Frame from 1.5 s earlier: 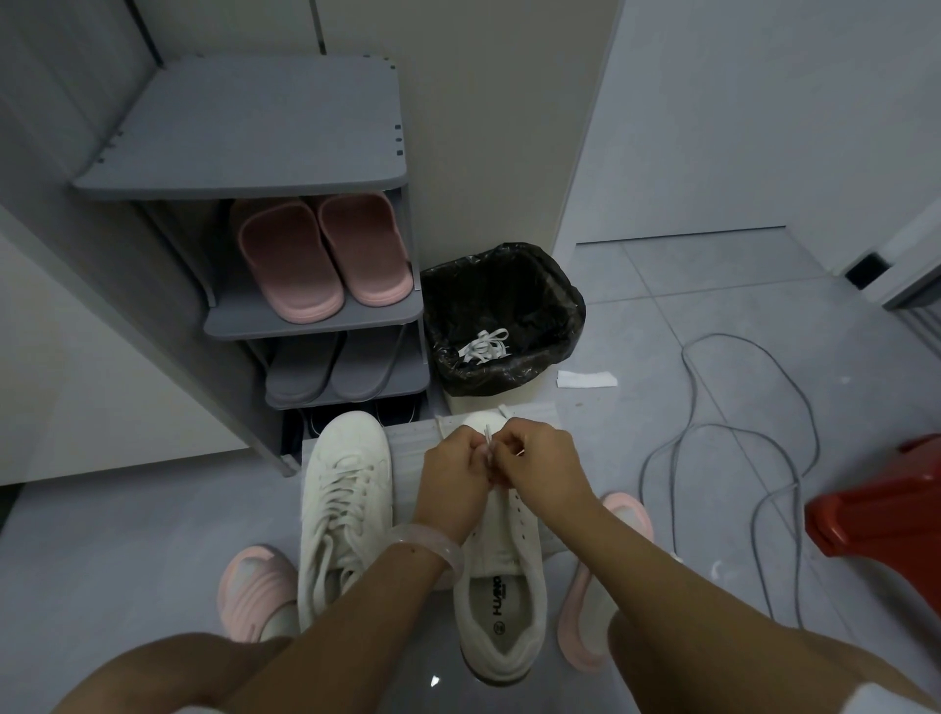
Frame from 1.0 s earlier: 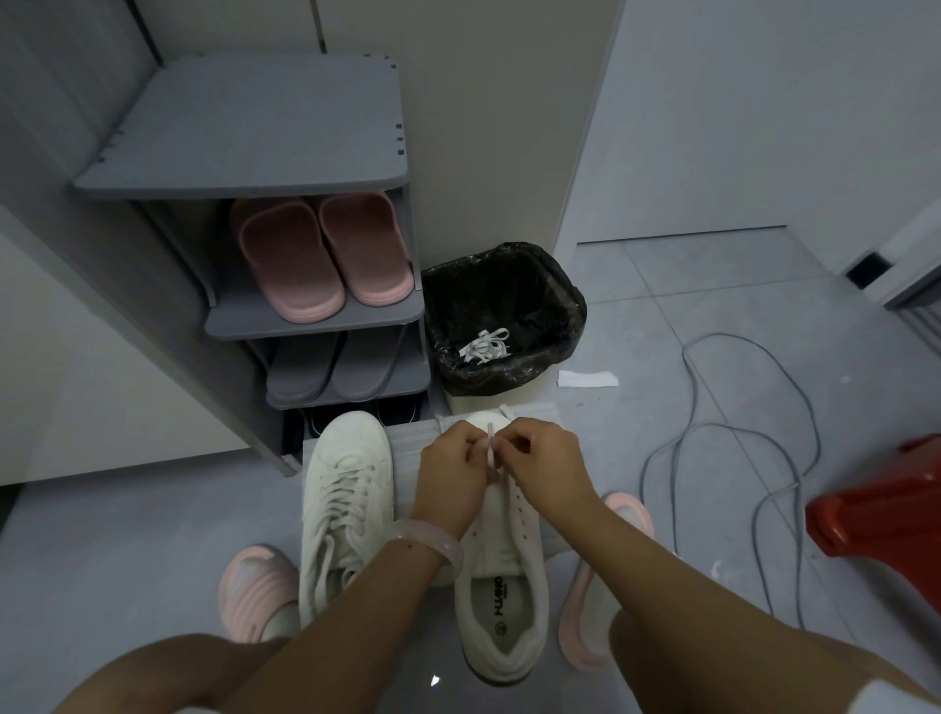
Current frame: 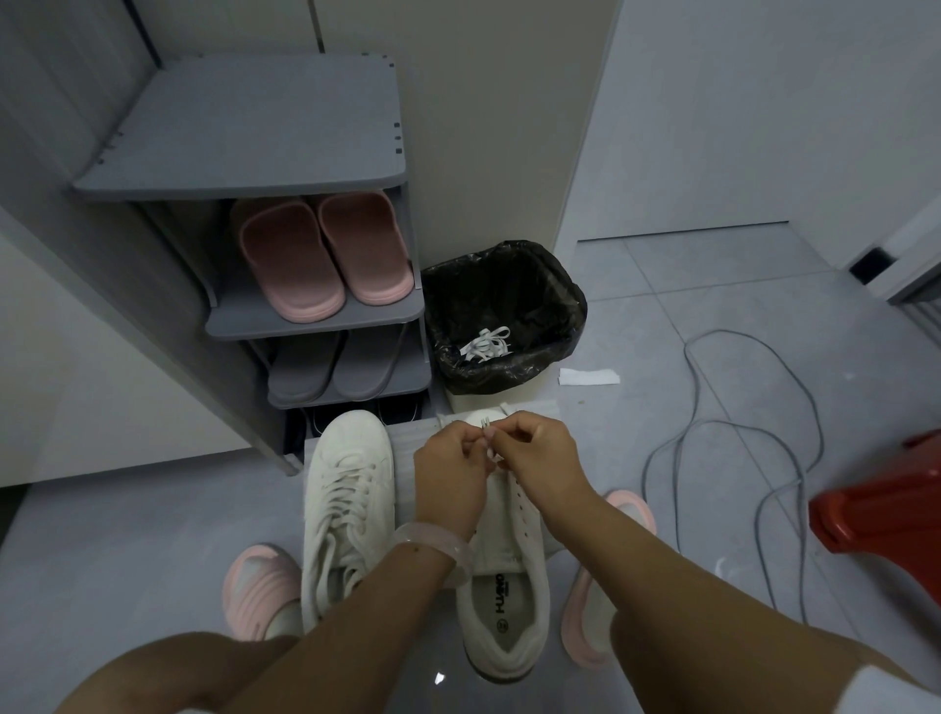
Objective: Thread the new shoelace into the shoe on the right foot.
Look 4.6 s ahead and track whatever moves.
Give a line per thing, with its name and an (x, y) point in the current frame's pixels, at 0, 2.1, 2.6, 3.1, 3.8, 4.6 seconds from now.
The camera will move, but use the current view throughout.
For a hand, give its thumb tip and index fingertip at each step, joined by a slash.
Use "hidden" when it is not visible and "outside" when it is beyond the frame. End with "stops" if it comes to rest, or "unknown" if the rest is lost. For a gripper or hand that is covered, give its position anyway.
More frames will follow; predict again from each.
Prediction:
new white shoelace: (487, 434) (481, 403) (491, 432) (489, 465) (478, 456) (614, 406)
left hand: (480, 434)/(494, 438) (427, 439)/(418, 446) (476, 385)/(476, 422) (471, 536)/(488, 522) (521, 560)/(527, 550) (534, 527)/(520, 477)
right hand: (488, 428)/(479, 434) (475, 492)/(471, 469) (484, 486)/(483, 479) (504, 461)/(484, 463) (501, 439)/(494, 446) (602, 385)/(575, 428)

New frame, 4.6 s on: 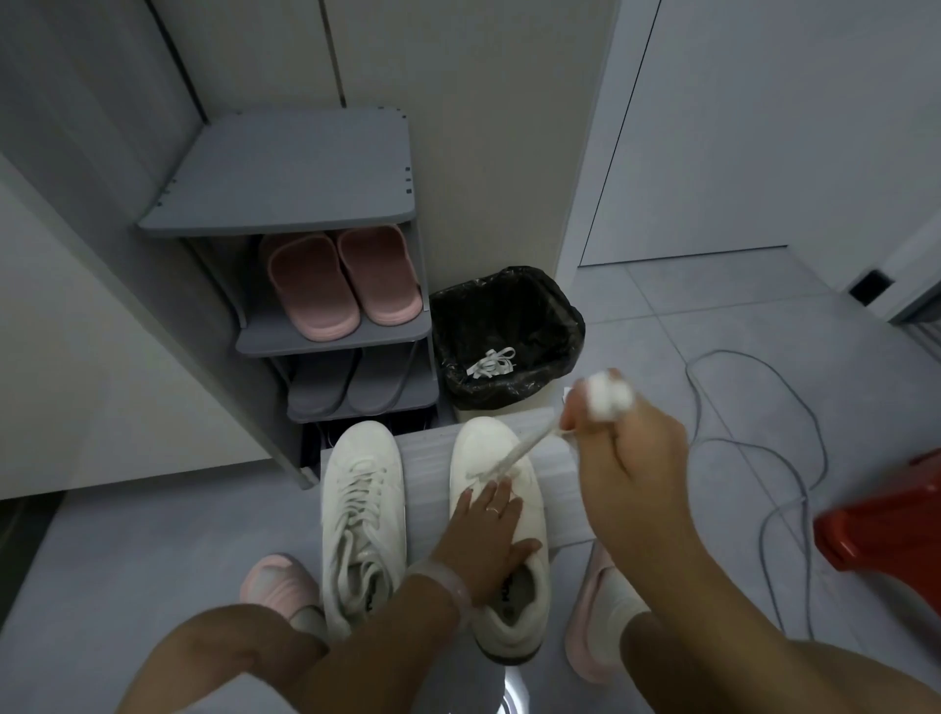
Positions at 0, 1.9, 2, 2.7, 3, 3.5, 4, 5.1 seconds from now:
new white shoelace: (588, 405) (467, 508) (485, 471) (506, 406) (500, 375) (497, 377) (494, 373) (540, 374)
right hand: (576, 387)/(557, 426) (482, 493)/(478, 493) (486, 462)/(486, 464) (548, 390)/(546, 341) (469, 458)/(457, 426) (463, 433)/(466, 451) (487, 423)/(492, 446) (553, 317)/(516, 308)

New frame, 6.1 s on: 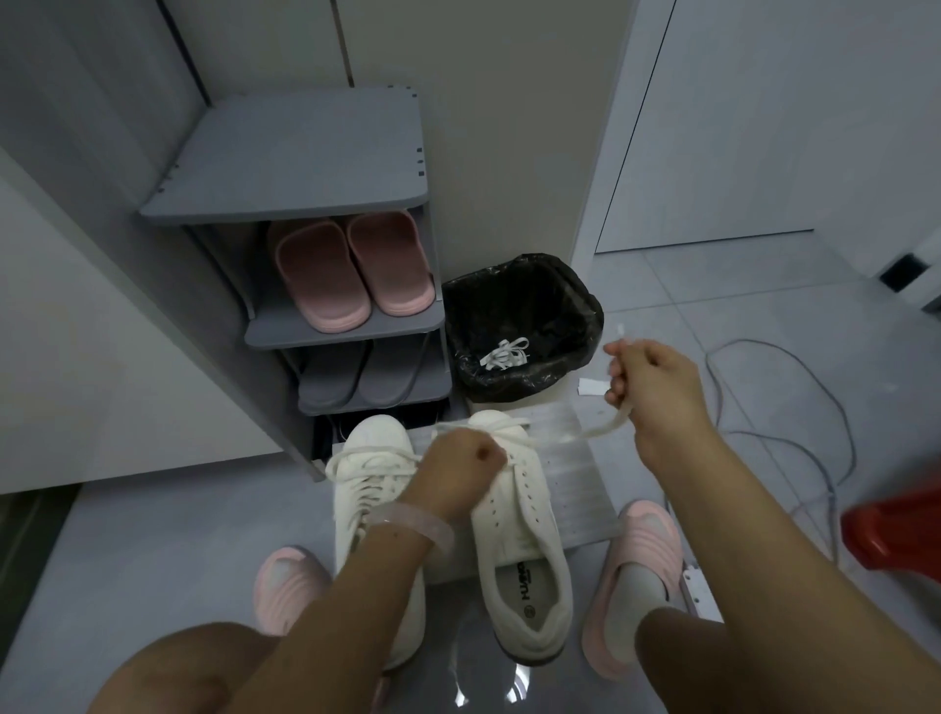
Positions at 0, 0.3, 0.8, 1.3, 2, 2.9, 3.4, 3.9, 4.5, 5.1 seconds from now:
new white shoelace: (537, 440) (466, 445) (455, 450) (453, 451) (455, 447) (474, 452) (503, 449) (513, 450) (542, 433) (504, 464)
left hand: (496, 447)/(499, 476) (530, 496)/(515, 506) (513, 483)/(528, 483) (529, 484)/(538, 469) (527, 481)/(536, 467) (459, 411)/(464, 431) (510, 458)/(501, 479) (509, 462)/(509, 441) (515, 466)/(514, 465) (509, 470)/(499, 478)
right hand: (627, 341)/(603, 350) (568, 421)/(552, 430) (550, 455)/(547, 457) (554, 462)/(543, 458) (544, 460)/(545, 469) (515, 493)/(537, 432) (515, 493)/(537, 435) (530, 460)/(532, 463) (585, 397)/(570, 396) (516, 499)/(538, 418)

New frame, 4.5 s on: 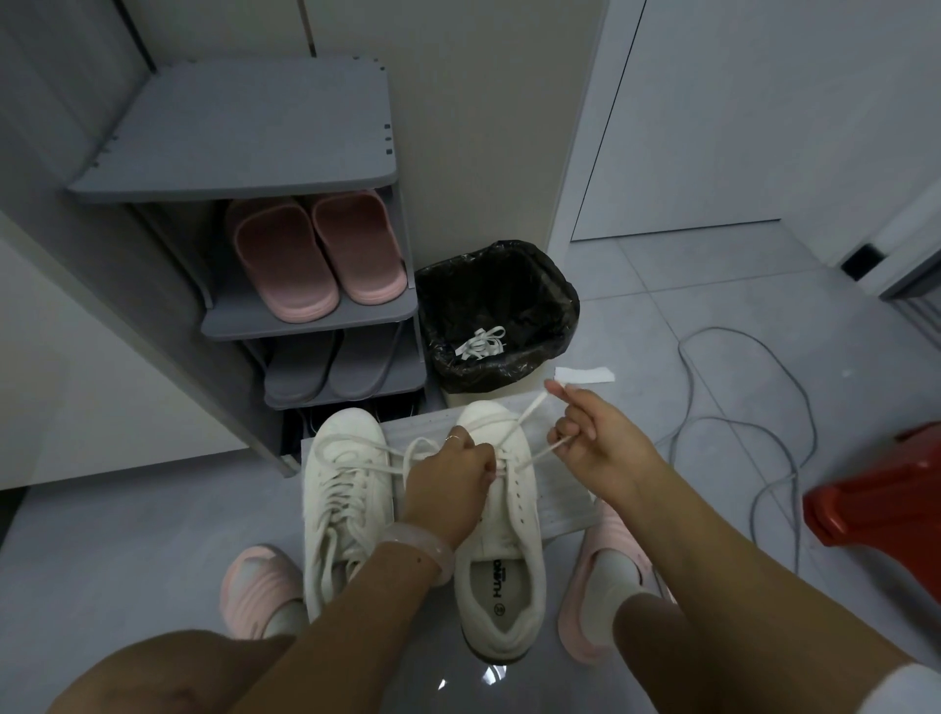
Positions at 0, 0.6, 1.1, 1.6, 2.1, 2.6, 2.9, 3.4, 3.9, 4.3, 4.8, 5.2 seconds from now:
new white shoelace: (518, 424) (480, 457) (415, 413) (409, 408) (469, 400) (470, 428) (531, 345) (523, 362) (475, 411) (461, 415) stops
left hand: (490, 458)/(490, 457) (485, 462)/(474, 471) (306, 324)/(303, 339) (328, 315)/(326, 333) (425, 409)/(430, 390) (466, 399)/(465, 419) (403, 401)/(411, 429) (425, 416)/(434, 435) (470, 448)/(479, 448) (459, 466)/(468, 456) (463, 457)/(466, 436) (468, 457)/(469, 442)
right hand: (561, 387)/(546, 386) (492, 491)/(514, 409) (492, 491)/(516, 419) (483, 485)/(504, 428) (573, 371)/(560, 375) (460, 441)/(455, 455) (632, 300)/(633, 310) (559, 356)/(555, 318) (497, 462)/(485, 467) (503, 460)/(479, 459) (506, 461)/(476, 457) (498, 470)/(472, 458)

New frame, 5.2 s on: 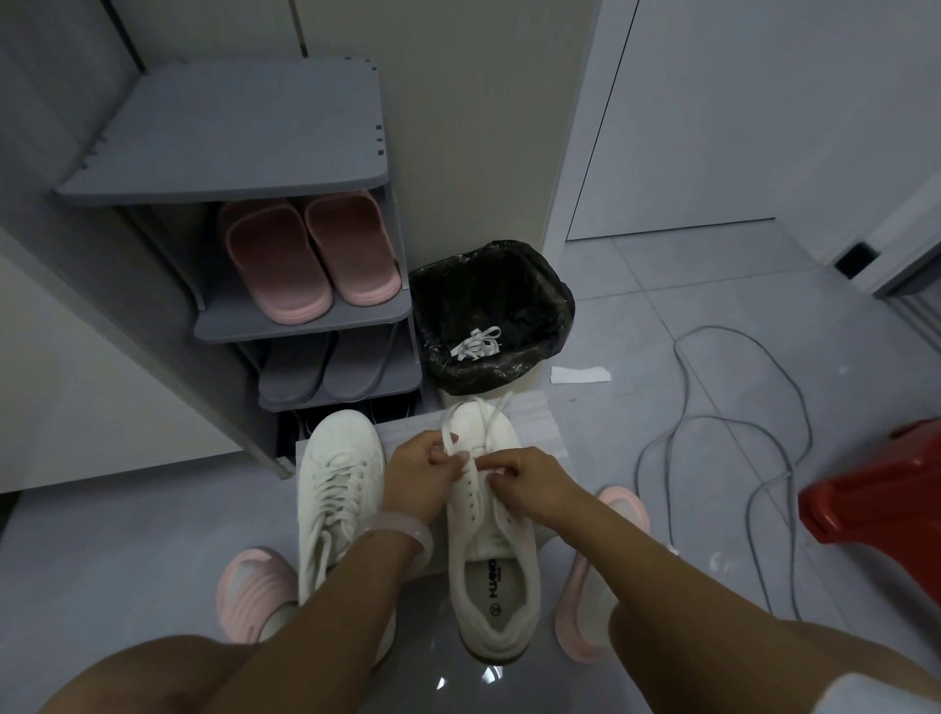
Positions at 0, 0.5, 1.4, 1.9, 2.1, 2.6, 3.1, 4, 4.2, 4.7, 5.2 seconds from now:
white right-foot sneaker: (490, 530) (490, 528) (489, 529) (491, 526) (491, 527) (489, 529) (491, 530) (488, 530) (488, 530) (501, 535) (469, 497)
new white shoelace: (453, 420) (448, 432) (599, 406) (481, 441) (479, 441) (455, 439) (475, 460) (474, 466) (476, 468) (509, 463) (543, 427)
left hand: (464, 458)/(465, 443) (466, 463)/(452, 447) (462, 466)/(442, 461) (463, 444)/(451, 446) (461, 443)/(463, 447) (414, 394)/(424, 393) (454, 456)/(457, 440) (434, 492)/(441, 497) (436, 510)/(445, 505) (471, 518)/(457, 481) (446, 492)/(420, 436)
right hand: (494, 470)/(467, 459) (470, 468)/(466, 472) (763, 332)/(793, 330) (490, 457)/(500, 433) (508, 463)/(500, 443) (498, 476)/(503, 477) (504, 476)/(511, 470) (497, 474)/(507, 470) (499, 473)/(504, 471) (540, 436)/(534, 438) (675, 398)/(670, 408)

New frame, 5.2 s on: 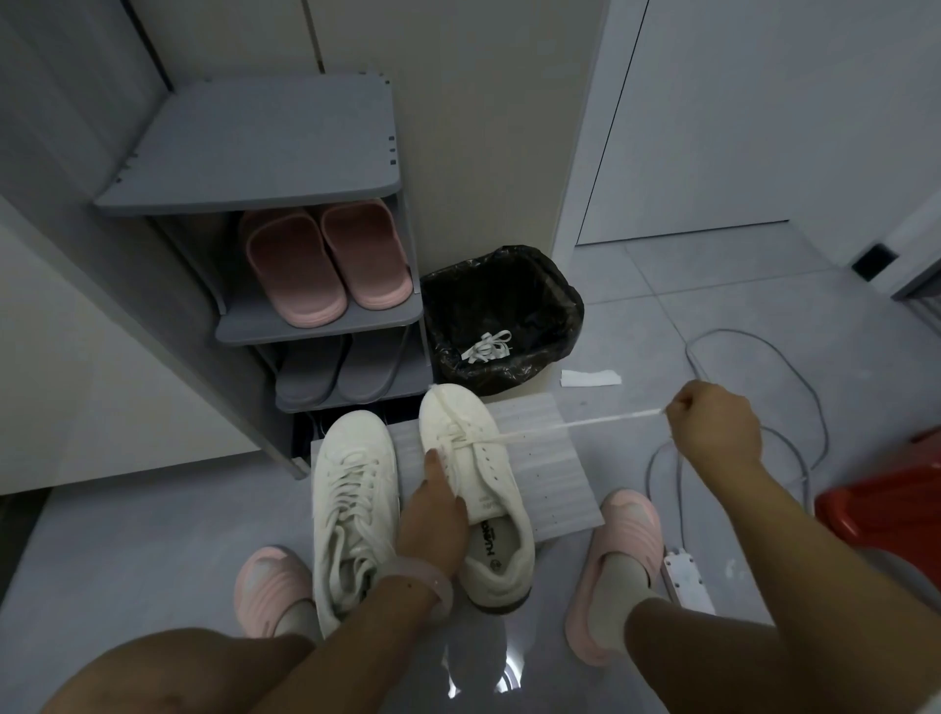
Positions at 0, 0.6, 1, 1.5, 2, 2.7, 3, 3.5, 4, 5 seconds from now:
new white shoelace: (551, 428) (491, 447) (484, 446) (484, 449) (483, 446) (484, 447) (501, 452) (502, 434) (504, 437) (514, 374)
left hand: (456, 491)/(430, 436) (475, 454)/(466, 430) (466, 436)/(470, 433) (454, 444)/(464, 438) (459, 432)/(460, 431) (470, 451)/(454, 446) (486, 440)/(475, 413) (490, 427)/(504, 424) (366, 402)/(364, 401) (379, 401)/(390, 390)
right hand: (682, 399)/(677, 409) (502, 452)/(498, 430) (507, 448)/(506, 446) (504, 451)/(507, 450) (501, 453)/(505, 450) (508, 455)/(514, 449) (532, 446)/(530, 442) (518, 428)/(502, 420) (595, 351)/(593, 328) (698, 319)/(702, 304)

